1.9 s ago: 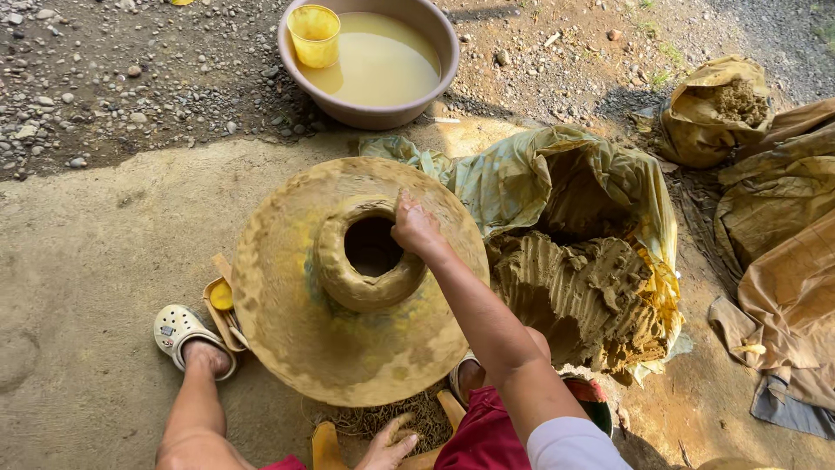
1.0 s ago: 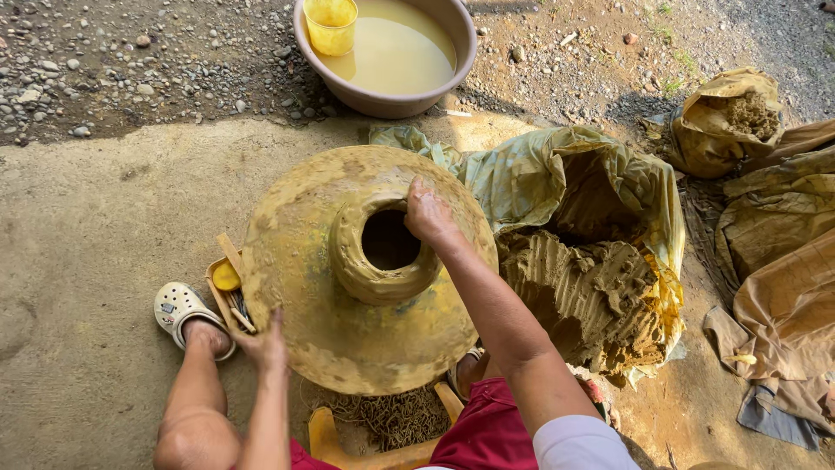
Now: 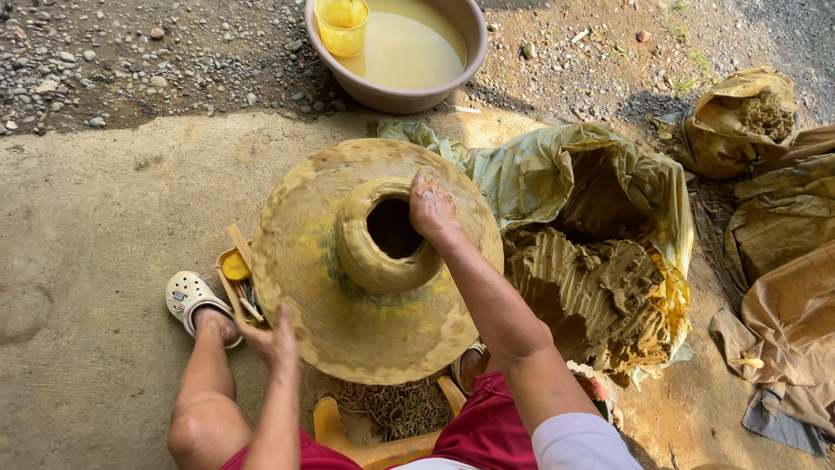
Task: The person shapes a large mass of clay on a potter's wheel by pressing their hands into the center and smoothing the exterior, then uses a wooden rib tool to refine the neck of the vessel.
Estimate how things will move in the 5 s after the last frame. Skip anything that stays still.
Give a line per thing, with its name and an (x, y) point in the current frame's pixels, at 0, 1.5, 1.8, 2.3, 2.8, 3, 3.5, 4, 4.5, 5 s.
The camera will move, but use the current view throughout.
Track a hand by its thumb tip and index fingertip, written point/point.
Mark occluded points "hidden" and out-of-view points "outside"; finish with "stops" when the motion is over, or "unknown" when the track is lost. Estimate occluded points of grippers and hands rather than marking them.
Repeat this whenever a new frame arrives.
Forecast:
left hand: (287, 301)/(234, 316) (305, 323)/(272, 340) (348, 357)/(311, 363) (347, 359)/(304, 365) (348, 355)/(311, 358) (322, 338)/(284, 362) (292, 313)/(245, 328) (414, 400)/(392, 389) (415, 400)/(404, 383) (409, 398)/(398, 383)
right hand: (420, 205)/(423, 176) (423, 197)/(426, 165) (421, 199)/(419, 162) (417, 192)/(411, 157) (418, 196)/(415, 158) (419, 196)/(418, 160) (419, 197)/(419, 159) (424, 204)/(427, 171) (419, 215)/(435, 180) (413, 215)/(439, 182)

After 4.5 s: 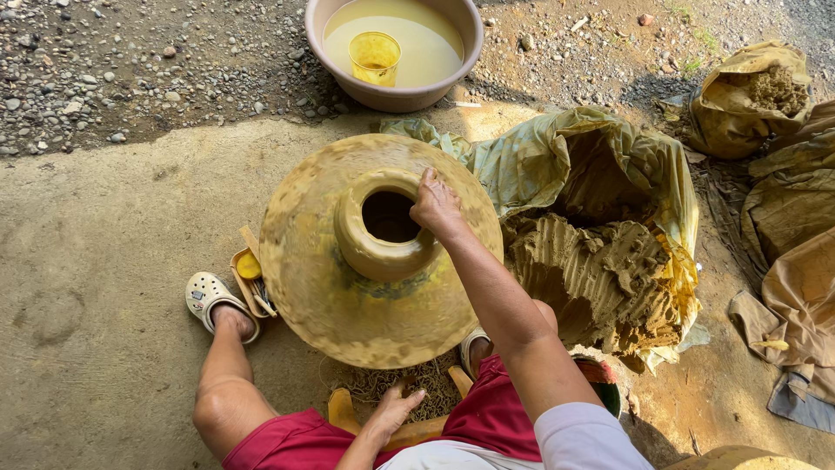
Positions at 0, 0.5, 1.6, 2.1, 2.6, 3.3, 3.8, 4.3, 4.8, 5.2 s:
wet red cloth strip: (595, 371) (595, 371) (595, 371) (595, 371) (595, 371) (653, 353) (769, 399) (663, 361) hidden hidden
left hand: (425, 391)/(415, 377) (419, 390)/(410, 377) (399, 395)/(391, 376) (382, 395)/(372, 378) (381, 393)/(371, 373) (367, 398)/(354, 377) (371, 406)/(357, 384) (368, 412)/(354, 387) (361, 413)/(346, 388) (365, 412)/(347, 390)
right hand: (418, 209)/(432, 175) (413, 210)/(437, 176) (579, 268)/(592, 270) (532, 347)/(531, 337) (528, 371)/(550, 357) (572, 346)/(574, 347) (627, 394)/(630, 385) (543, 368)/(538, 361) (528, 362)/(527, 360) (530, 362)/(529, 365)

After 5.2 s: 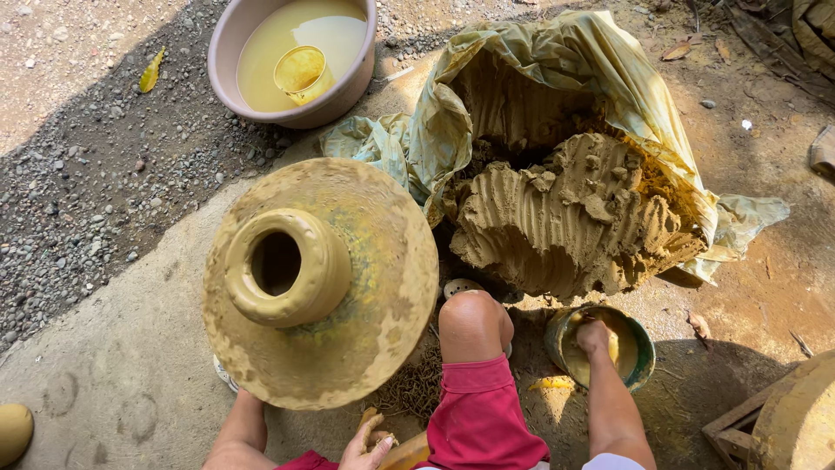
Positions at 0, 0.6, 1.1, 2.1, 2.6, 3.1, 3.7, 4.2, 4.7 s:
round clay-covered potter's wheel: (320, 283) (320, 283) (320, 283) (320, 283) (320, 283) (320, 283) (320, 283) (368, 271) (364, 267)
wet red cloth strip: hidden hidden (637, 349) (685, 377) (680, 365) (693, 348) (727, 237) (377, 62) (255, 193)
left hand: (393, 431)/(380, 409) (393, 433)/(381, 411) (484, 394)/(489, 347) (713, 361)/(740, 360) (741, 337)/(750, 319) (750, 261)/(760, 239) (371, 262)/(312, 243) (304, 371)/(298, 377) (317, 366)/(299, 380)
right hand: (582, 324)/(585, 326) (579, 326)/(582, 337) (624, 348)/(644, 334) (632, 366)/(622, 339) (626, 367)/(630, 345) (651, 377)/(660, 378) (781, 182)/(787, 156) outside (242, 155)/(232, 124)

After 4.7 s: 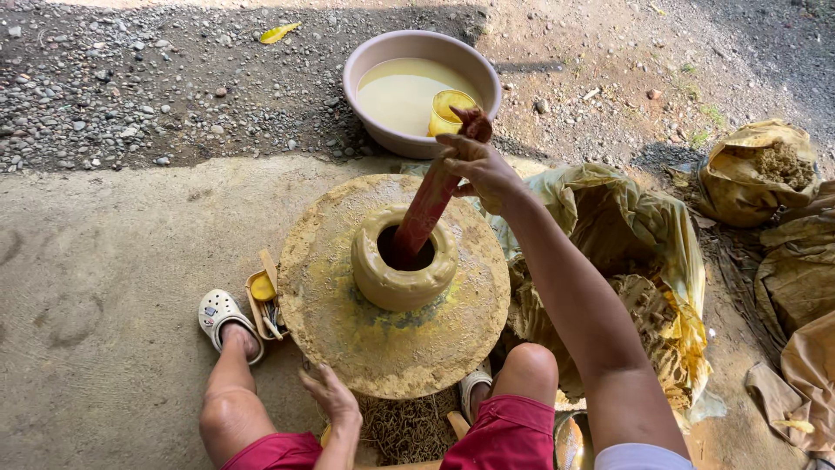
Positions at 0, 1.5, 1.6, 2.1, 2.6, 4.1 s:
wet red cloth strip: (437, 189) (431, 206) (429, 203) (430, 202) (426, 200) (437, 201)
left hand: (334, 357)/(297, 363) (341, 347)/(288, 360) (309, 319)/(266, 329) (361, 371)/(327, 370) (319, 336)/(282, 351) (439, 430)/(430, 415)
right hand: (453, 159)/(449, 132) (425, 223)/(426, 210) (424, 220)/(426, 211) (427, 222)/(429, 208) (425, 223)/(427, 212) (433, 224)/(434, 213)

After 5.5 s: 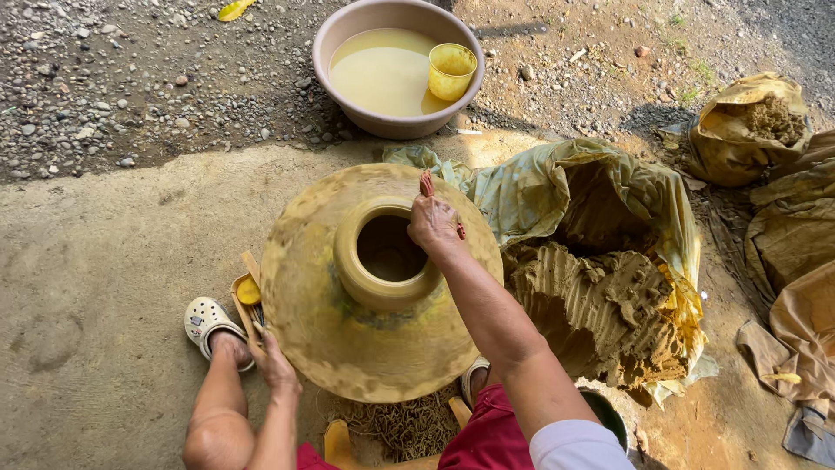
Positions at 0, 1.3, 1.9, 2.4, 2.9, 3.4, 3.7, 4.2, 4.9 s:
left hand: (264, 329)/(249, 332) (304, 346)/(301, 341) (388, 387)/(390, 385) (350, 378)/(351, 409) (385, 372)/(369, 350) (345, 372)/(321, 366) (254, 282)/(239, 282) (326, 368)/(319, 369) (276, 292)/(234, 292)

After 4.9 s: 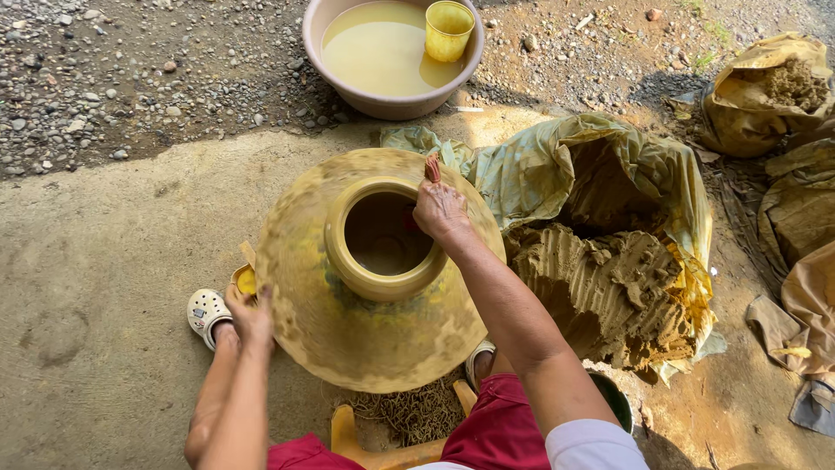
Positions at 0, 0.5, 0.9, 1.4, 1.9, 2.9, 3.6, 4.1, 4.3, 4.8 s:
left hand: (271, 283)/(230, 282) (332, 342)/(289, 359) (342, 357)/(305, 369) (339, 345)/(350, 364) (327, 318)/(324, 304) (256, 258)/(238, 253) (424, 419)/(422, 414) (281, 314)/(267, 324) (423, 392)/(424, 395) (373, 350)/(367, 337)

